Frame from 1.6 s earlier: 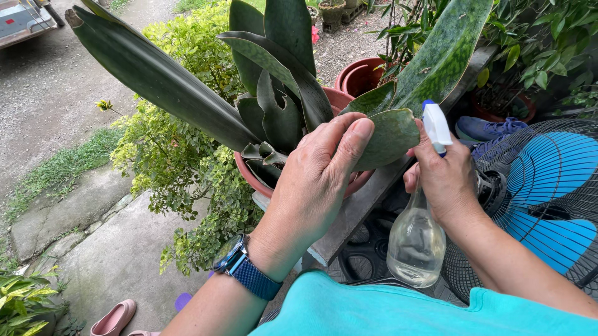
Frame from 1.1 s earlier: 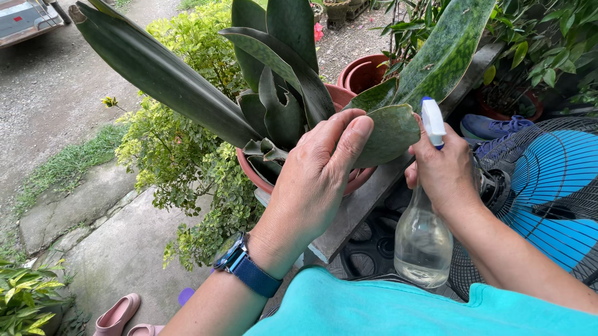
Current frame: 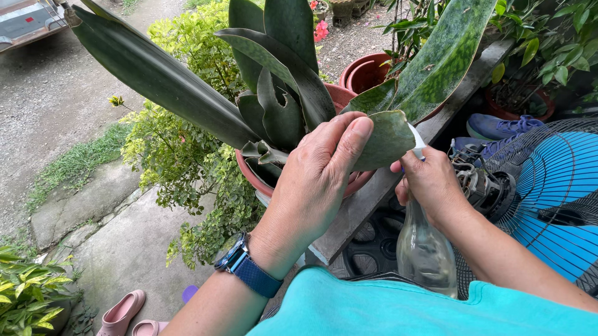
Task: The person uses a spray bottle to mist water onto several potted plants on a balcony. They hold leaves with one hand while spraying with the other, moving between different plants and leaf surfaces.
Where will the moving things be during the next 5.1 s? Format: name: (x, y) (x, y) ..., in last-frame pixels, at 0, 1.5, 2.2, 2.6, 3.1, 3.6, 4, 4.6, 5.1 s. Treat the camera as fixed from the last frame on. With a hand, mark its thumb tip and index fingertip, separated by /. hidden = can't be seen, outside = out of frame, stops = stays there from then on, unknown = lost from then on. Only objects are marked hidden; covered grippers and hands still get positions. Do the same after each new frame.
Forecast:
clear spray bottle with white and blue trigger: (422, 229) (427, 208) (430, 197) (435, 182) (437, 168) (427, 213) (427, 218) (427, 209) (444, 211)
left hand: (363, 126)/(368, 124) (358, 137)/(359, 128) (348, 136)/(355, 129) (345, 135)/(354, 129) (339, 136)/(353, 129) (336, 135)/(349, 129) (346, 132)/(354, 128) (354, 128)/(359, 124) (357, 131)/(358, 121)
right hand: (404, 152)/(399, 169) (422, 111)/(422, 131) (437, 98)/(433, 111) (439, 73)/(439, 107) (450, 59)/(449, 88) (422, 134)/(415, 125) (414, 150)/(404, 144) (416, 122)/(400, 140) (406, 128)/(402, 155)

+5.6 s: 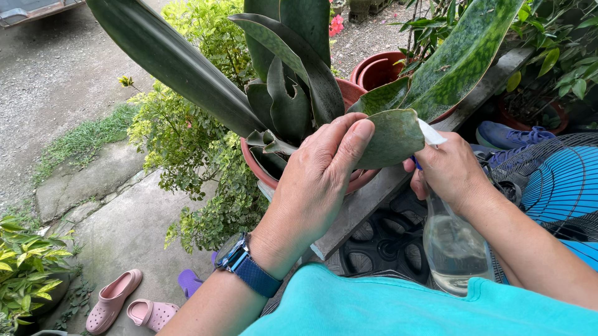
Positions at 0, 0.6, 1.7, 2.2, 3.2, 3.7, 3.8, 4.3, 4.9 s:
clear spray bottle with white and blue trigger: (448, 220) (449, 228) (428, 214) (416, 233) (324, 241) (267, 219) (267, 213) (195, 162) (205, 157)
left hand: (365, 129)/(368, 122) (366, 134)/(369, 130) (357, 130)/(361, 123) (323, 146)/(340, 140) (332, 240)/(341, 170) (299, 186)/(305, 165) (294, 179)/(303, 163) (219, 111)/(238, 87) (263, 113)/(271, 130)
right hand: (417, 150)/(411, 164) (415, 155)/(411, 172) (420, 136)/(410, 145) (458, 147)/(434, 150) (305, 177)/(339, 174) (273, 170)/(293, 140) (265, 168)/(287, 137) (192, 152)/(211, 122) (264, 164)/(279, 152)

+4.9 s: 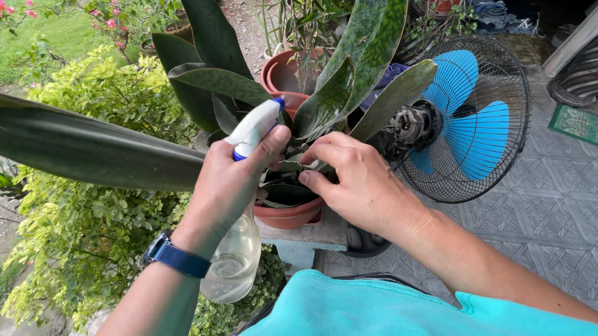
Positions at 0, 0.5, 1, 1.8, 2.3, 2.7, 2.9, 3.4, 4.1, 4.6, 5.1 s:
clear spray bottle with white and blue trigger: (238, 215) (233, 227) (230, 223) (225, 225) (225, 225) (227, 224) (228, 226) (230, 225) (235, 220) (266, 213) (370, 197)
left hand: (283, 132)/(280, 150) (280, 128)/(276, 169) (280, 123)/(270, 167) (283, 122)/(271, 160) (287, 123)/(267, 161) (289, 121)/(273, 152) (289, 126)/(274, 163) (286, 126)/(272, 166) (270, 112)/(271, 139) (289, 115)/(284, 110) (388, 127)/(341, 109)
right hand: (304, 179)/(305, 162) (302, 179)/(306, 152) (301, 180)/(306, 155) (302, 179)/(306, 158) (302, 179)/(306, 159) (302, 179)/(307, 160) (301, 179)/(307, 161) (301, 179)/(307, 162) (296, 174)/(300, 154) (287, 194)/(294, 121) (340, 178)/(338, 116)

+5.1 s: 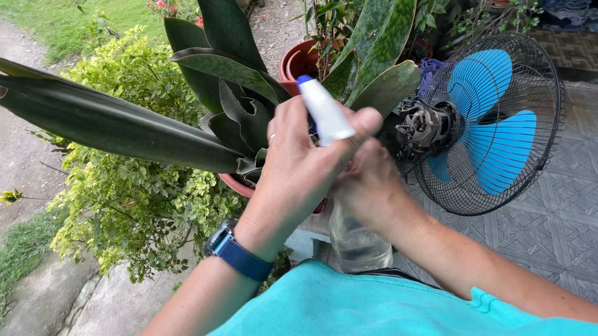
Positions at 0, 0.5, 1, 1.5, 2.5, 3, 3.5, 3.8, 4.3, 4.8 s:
clear spray bottle with white and blue trigger: (346, 196) (418, 167) (455, 148) (434, 143) (433, 135) (434, 159) (450, 153) (446, 167) (428, 210) (406, 188)
left hand: (364, 127)/(328, 104) (368, 134)/(342, 105) (381, 141)/(358, 102) (383, 154)/(363, 120) (384, 170)/(359, 120) (377, 172)/(347, 119) (364, 163)/(344, 123) (365, 154)/(344, 115) (372, 44)/(359, 41) (348, 33)/(334, 25)
right hand: (322, 173)/(329, 110) (383, 111)/(405, 62) (486, 55)/(432, 52) (415, 39)/(403, 75) (406, 39)/(399, 74) (406, 77)/(391, 94) (427, 65)/(408, 73) (458, 76)/(426, 98) (424, 142)/(391, 141) (390, 94)/(372, 124)

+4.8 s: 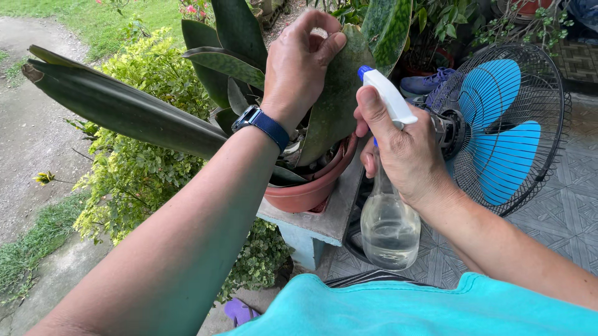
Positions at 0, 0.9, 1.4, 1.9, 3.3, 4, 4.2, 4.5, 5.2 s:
clear spray bottle with white and blue trigger: (386, 187) (374, 204) (372, 195) (371, 197) (378, 194) (376, 207) (372, 209) (373, 209) (364, 201)
left hand: (341, 37)/(329, 30) (334, 95)/(348, 52) (327, 102)/(335, 47) (327, 101)/(332, 45) (325, 100)/(330, 46) (326, 101)/(331, 47) (327, 101)/(330, 48) (323, 101)/(330, 48) (316, 121)/(343, 47)
right hand: (368, 94)/(358, 124) (356, 127)/(350, 154) (366, 113)/(353, 131) (361, 117)/(352, 133) (371, 113)/(360, 134) (364, 133)/(353, 151) (355, 138)/(346, 157) (349, 143)/(345, 158) (333, 134)/(338, 156)

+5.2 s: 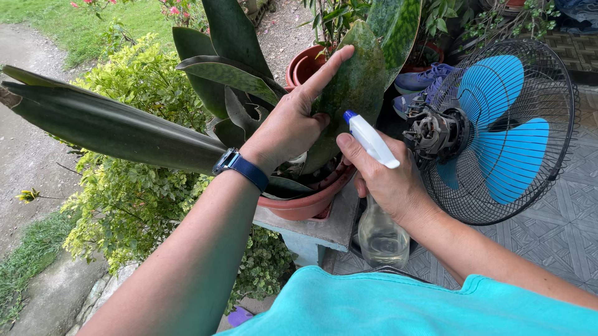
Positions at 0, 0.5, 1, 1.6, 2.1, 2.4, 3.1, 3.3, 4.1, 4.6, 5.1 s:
clear spray bottle with white and blue trigger: (377, 205) (378, 220) (381, 229) (381, 217) (384, 231) (384, 232) (371, 243) (371, 246) (402, 231) (413, 225) (413, 212)
left hand: (321, 123)/(349, 46) (324, 112)/(352, 52) (319, 137)/(350, 54) (337, 134)/(343, 50) (332, 140)/(338, 51) (331, 140)/(338, 53) (335, 137)/(341, 52) (338, 133)/(342, 48) (328, 137)/(319, 55) (325, 133)/(311, 58) (326, 134)/(309, 58)
right hand: (342, 138)/(347, 159) (332, 156)/(343, 180) (330, 174)/(341, 195) (351, 154)/(349, 167) (338, 177)/(340, 185) (339, 177)/(343, 189) (330, 185)/(333, 183) (338, 184)/(344, 189) (357, 178)/(362, 181) (366, 170)/(373, 187) (378, 151)/(375, 168)

